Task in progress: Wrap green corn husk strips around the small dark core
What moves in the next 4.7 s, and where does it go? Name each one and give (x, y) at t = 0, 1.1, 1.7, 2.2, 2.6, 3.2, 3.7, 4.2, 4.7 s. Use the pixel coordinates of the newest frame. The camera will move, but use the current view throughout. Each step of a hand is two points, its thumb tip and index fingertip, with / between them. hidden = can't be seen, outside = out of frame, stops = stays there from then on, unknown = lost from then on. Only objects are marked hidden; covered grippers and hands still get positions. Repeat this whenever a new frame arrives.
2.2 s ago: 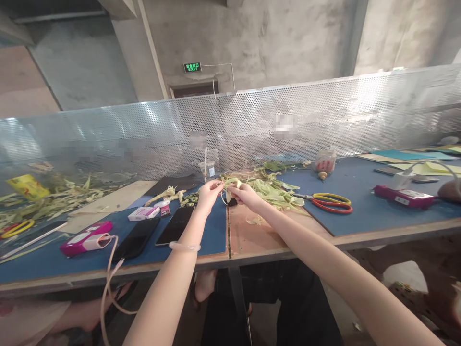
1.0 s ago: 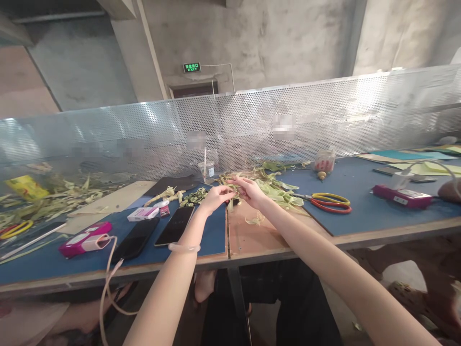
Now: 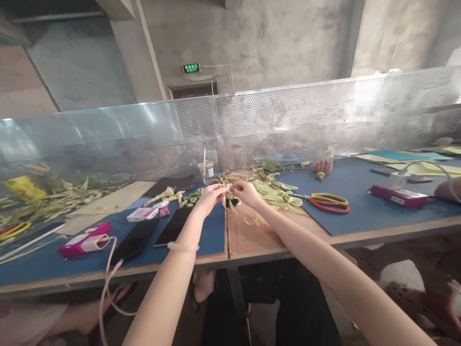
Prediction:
left hand: (227, 187)/(229, 189) (226, 190)/(228, 191) (227, 189)/(228, 191) (227, 189)/(228, 191) (229, 190)/(230, 192) (229, 192)/(231, 193) (226, 186)/(229, 188) (222, 184)/(226, 184) (218, 182)/(221, 182)
right hand: (231, 189)/(231, 187) (233, 182)/(232, 180) (232, 186)/(233, 186) (231, 183)/(232, 186) (230, 186)/(230, 188) (227, 189)/(229, 191) (229, 187)/(229, 188) (229, 190)/(221, 189) (235, 180)/(232, 179)

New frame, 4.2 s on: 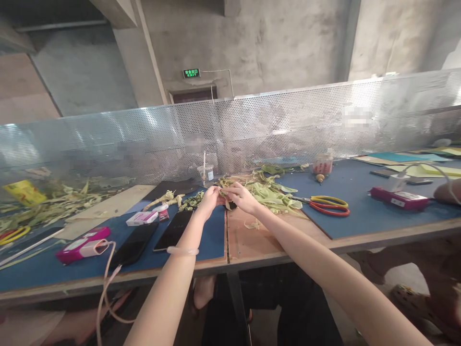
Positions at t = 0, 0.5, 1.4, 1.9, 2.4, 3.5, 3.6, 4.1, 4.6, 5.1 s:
left hand: (222, 187)/(226, 187) (218, 186)/(221, 185) (217, 185)/(220, 184) (215, 184)/(216, 184) (207, 183)/(208, 183) (206, 184)/(210, 186) (209, 182)/(214, 184) (219, 184)/(224, 186) (222, 186)/(224, 186) (223, 187)/(226, 188)
right hand: (229, 193)/(221, 193) (235, 183)/(232, 182) (228, 195)/(230, 193) (225, 198)/(232, 200) (225, 196)/(230, 200) (233, 188)/(233, 192) (233, 188)/(233, 192) (230, 189)/(231, 190) (231, 187)/(230, 187) (229, 190)/(228, 190)

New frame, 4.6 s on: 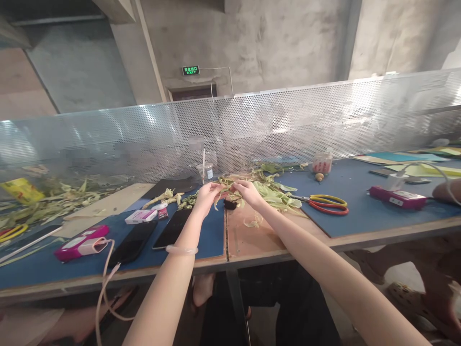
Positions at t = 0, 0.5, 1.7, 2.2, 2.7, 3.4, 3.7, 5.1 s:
left hand: (221, 185)/(223, 184) (223, 185)/(225, 186) (219, 183)/(222, 184) (218, 183)/(221, 183) (215, 181)/(218, 182) (214, 181)/(216, 182) (214, 181)/(217, 182) (221, 183)/(214, 174)
right hand: (231, 185)/(230, 185) (228, 189)/(228, 188) (230, 190)/(231, 194) (233, 191)/(234, 194) (237, 189)/(238, 193) (225, 197)/(225, 201) (221, 203)/(223, 208) (228, 187)/(230, 190)

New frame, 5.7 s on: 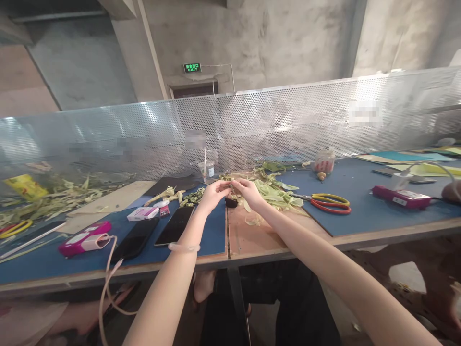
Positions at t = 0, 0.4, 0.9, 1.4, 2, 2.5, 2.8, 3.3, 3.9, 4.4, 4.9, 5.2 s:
left hand: (232, 189)/(231, 184) (231, 187)/(231, 182) (231, 189)/(231, 183) (222, 182)/(223, 179) (220, 181)/(222, 180) (221, 181)/(224, 180) (221, 182)/(225, 181) (223, 183)/(226, 183) (224, 184)/(226, 183) (222, 184)/(225, 184) (224, 183)/(227, 182) (225, 183)/(229, 183)
right hand: (232, 181)/(230, 186) (232, 183)/(230, 185) (232, 183)/(230, 185) (228, 191)/(229, 194) (225, 193)/(226, 195) (232, 184)/(230, 184) (229, 189)/(230, 190) (231, 186)/(230, 190) (232, 185)/(231, 188) (233, 186)/(231, 190) (228, 191)/(228, 186) (227, 193)/(227, 191)

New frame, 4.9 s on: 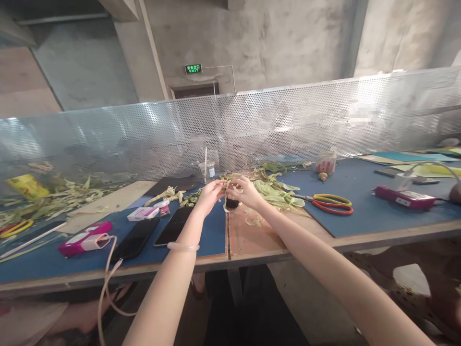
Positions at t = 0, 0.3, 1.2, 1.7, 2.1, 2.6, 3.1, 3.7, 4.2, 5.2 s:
pale green corn husk strip bundle: (226, 185) (227, 187) (230, 187) (230, 188) (231, 189) (231, 189) (231, 188) (231, 187) (229, 187) (234, 191)
left hand: (224, 183)/(228, 183) (225, 183)/(229, 183) (227, 184)/(226, 181) (234, 194)/(229, 188) (230, 188)/(228, 189) stops
right hand: (229, 191)/(228, 187) (227, 193)/(227, 191) (230, 186)/(236, 190) (232, 185)/(230, 188) (235, 182)/(232, 183) (235, 182)/(233, 182) (236, 181)/(235, 181) (237, 180)/(235, 180) (232, 184)/(230, 185) (238, 180)/(237, 181)

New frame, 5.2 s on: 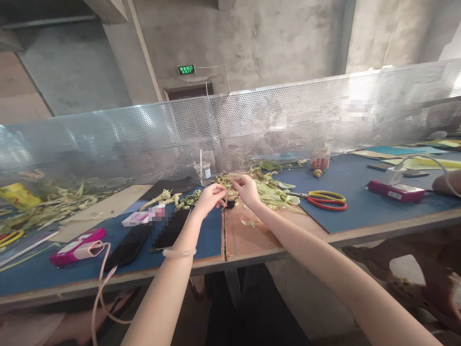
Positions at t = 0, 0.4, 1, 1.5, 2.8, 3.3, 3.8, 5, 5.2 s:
right hand: (232, 180)/(231, 182) (230, 182)/(228, 182) (229, 180)/(225, 181) (228, 181)/(226, 182) (221, 190)/(220, 187) (225, 185)/(223, 185) (222, 187)/(221, 189) (222, 191)/(221, 185) (223, 191)/(222, 185)

